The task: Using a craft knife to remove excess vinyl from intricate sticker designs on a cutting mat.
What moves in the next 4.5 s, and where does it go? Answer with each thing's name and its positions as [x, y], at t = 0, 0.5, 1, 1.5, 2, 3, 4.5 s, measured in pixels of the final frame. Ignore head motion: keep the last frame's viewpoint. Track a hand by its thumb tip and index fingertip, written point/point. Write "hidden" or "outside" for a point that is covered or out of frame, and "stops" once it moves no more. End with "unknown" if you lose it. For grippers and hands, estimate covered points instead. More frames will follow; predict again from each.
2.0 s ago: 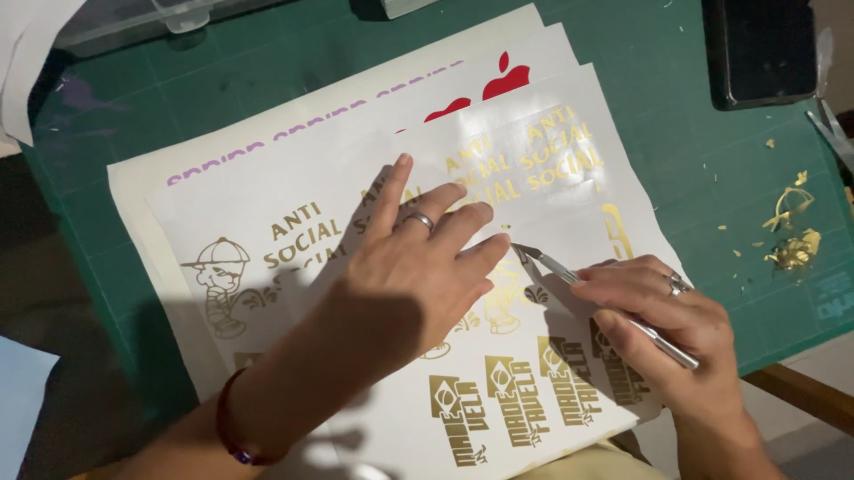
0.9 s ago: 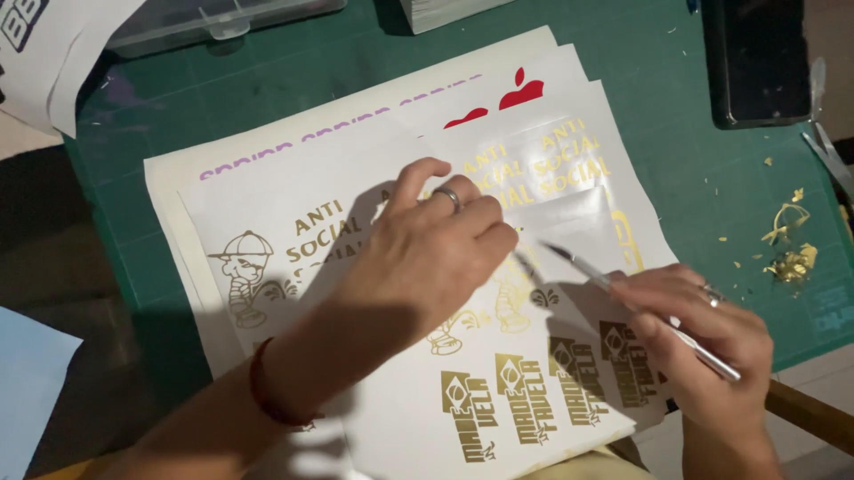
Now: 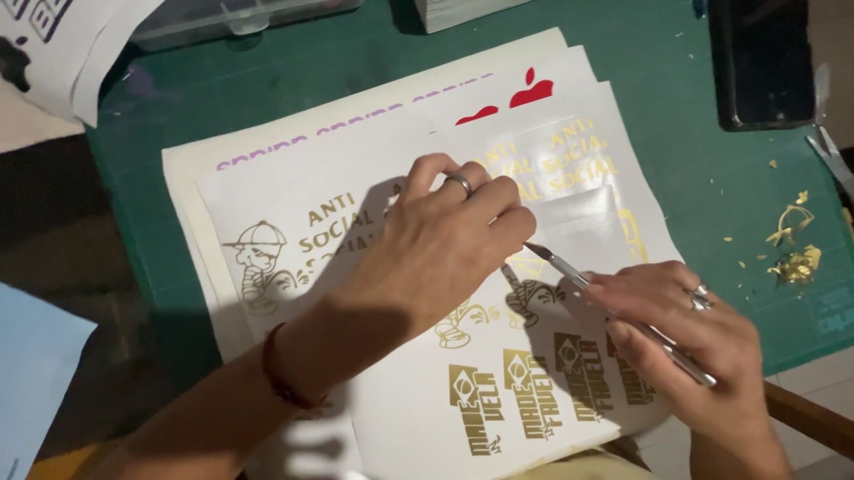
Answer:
silver craft knife: [619, 313] [557, 321] [552, 314] [554, 314] [588, 333] [668, 442] [559, 336]
left hand: [475, 227]/[504, 236] [409, 243]/[422, 267] [418, 247]/[434, 260] [431, 254]/[445, 260] [447, 247]/[452, 273] [409, 393]/[403, 396] [479, 359]/[451, 238]
right hand: [616, 324]/[594, 292] [561, 337]/[534, 303] [558, 329]/[529, 299] [556, 326]/[529, 298] [586, 353]/[565, 320] [661, 455]/[621, 439] [570, 363]/[541, 330]

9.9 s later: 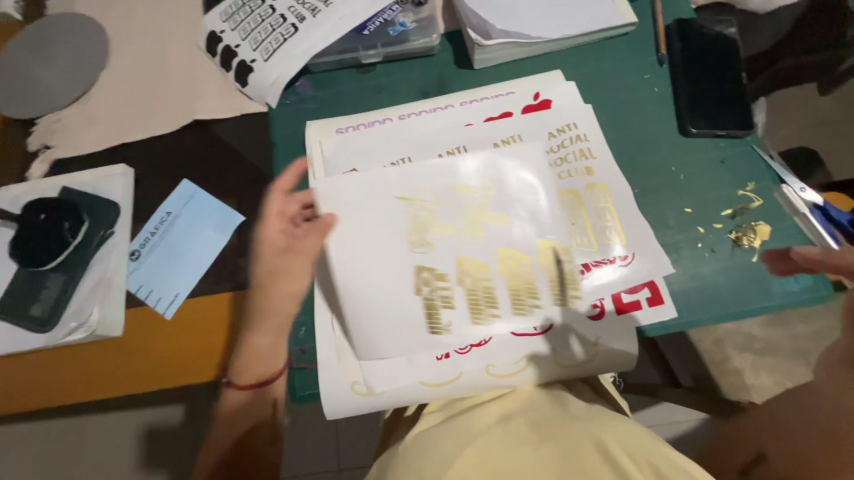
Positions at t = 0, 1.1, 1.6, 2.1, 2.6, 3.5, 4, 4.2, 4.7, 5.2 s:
silver craft knife: hidden [794, 254] [825, 230] [786, 54] [781, 37] outside [780, 32] [764, 59] [749, 74] [789, 83]
small white sheet with gold cartoon boy and Made in Favela stickers: [447, 253] [342, 257] [327, 255] [362, 250] [364, 245] [386, 241] stops
left hand: [335, 219]/[304, 162] [218, 239]/[211, 209] [234, 254]/[200, 210] [277, 244]/[253, 199] [284, 248]/[259, 205] [309, 235]/[294, 189] [302, 239]/[285, 195] [305, 238]/[286, 193] [301, 242]/[282, 192] [309, 239]/[289, 190]
right hand: [852, 285]/[795, 243] [791, 254]/[748, 242] [790, 242]/[789, 218] [691, 89]/[753, 65] [670, 74]/[752, 42] [798, 157]/[814, 115] [763, 88]/[748, 42] [751, 107]/[737, 70] [738, 120]/[725, 86] [772, 132]/[763, 96]

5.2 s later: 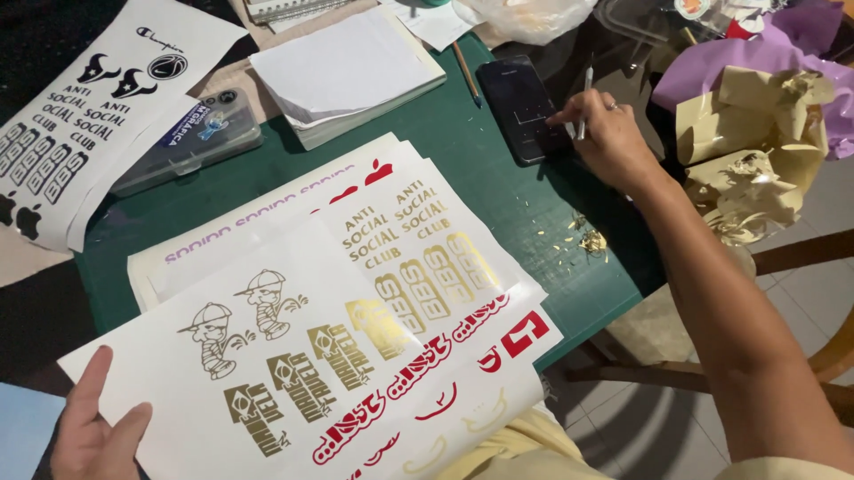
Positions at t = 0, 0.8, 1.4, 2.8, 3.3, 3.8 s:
silver craft knife: [584, 101] [616, 113] [602, 128] [545, 260] [573, 267] [559, 264]
small white sheet with gold cartoon boy and Made in Favela stickers: [256, 360] [261, 361] [260, 361] [278, 348] [290, 351] [243, 376]
left hand: [151, 405]/[109, 355] [152, 411]/[110, 358] [157, 409]/[111, 356] [158, 366]/[96, 339] [173, 357]/[131, 297] [125, 395]/[85, 342]
right hand: [587, 144]/[569, 117] [575, 160]/[594, 132] [596, 160]/[575, 146] [520, 289]/[507, 263] [546, 283]/[539, 255] [546, 285]/[531, 264]

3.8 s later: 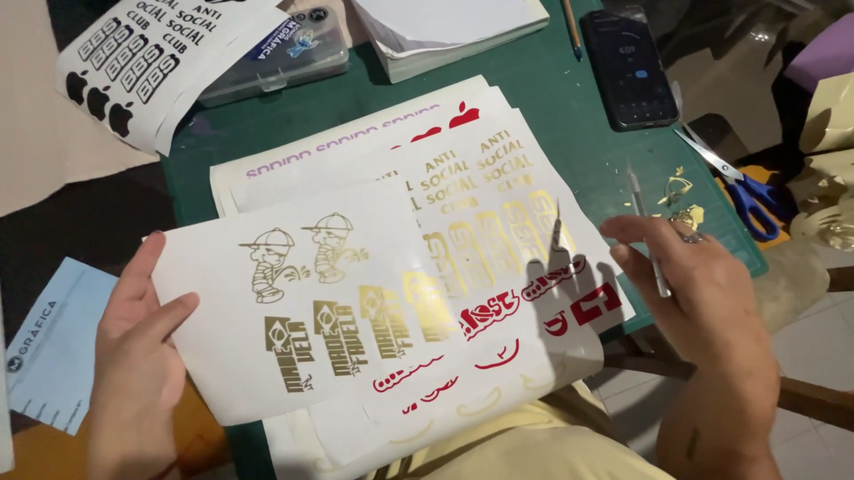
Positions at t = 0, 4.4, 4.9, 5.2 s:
silver craft knife: [647, 233] hidden hidden [553, 259]
small white sheet with gold cartoon boy and Made in Favela stickers: [300, 300] outside outside [115, 453]
left hand: [196, 297]/[162, 242] outside outside unknown

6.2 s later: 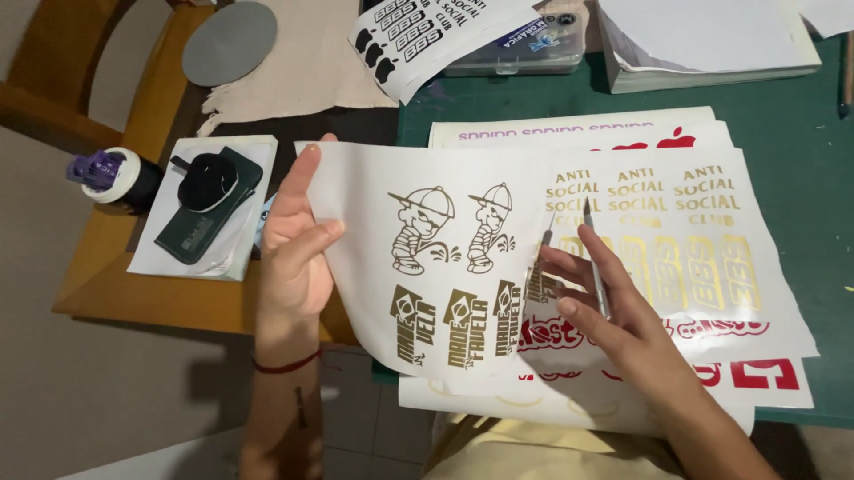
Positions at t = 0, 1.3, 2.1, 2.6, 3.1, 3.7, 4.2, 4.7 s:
silver craft knife: [596, 264] [757, 238] hidden hidden hidden [789, 179] [779, 266] outside
small white sheet with gold cartoon boy and Made in Favela stickers: [440, 267] [557, 247] [764, 252] [750, 245] [736, 237] [601, 226] stops
white sheet with black logo stickers: [434, 29] [434, 29] [434, 29] [434, 29] [434, 29] [434, 29] outside [493, 18]
left hand: [337, 221]/[317, 153] [441, 225]/[441, 165] [492, 294]/[490, 223] [484, 312]/[472, 224] [478, 296]/[470, 219] [469, 262]/[456, 191] [460, 63]/[428, 16] [442, 86]/[440, 62]
right hand: [570, 305]/[582, 226] [685, 269]/[753, 198] outside unknown

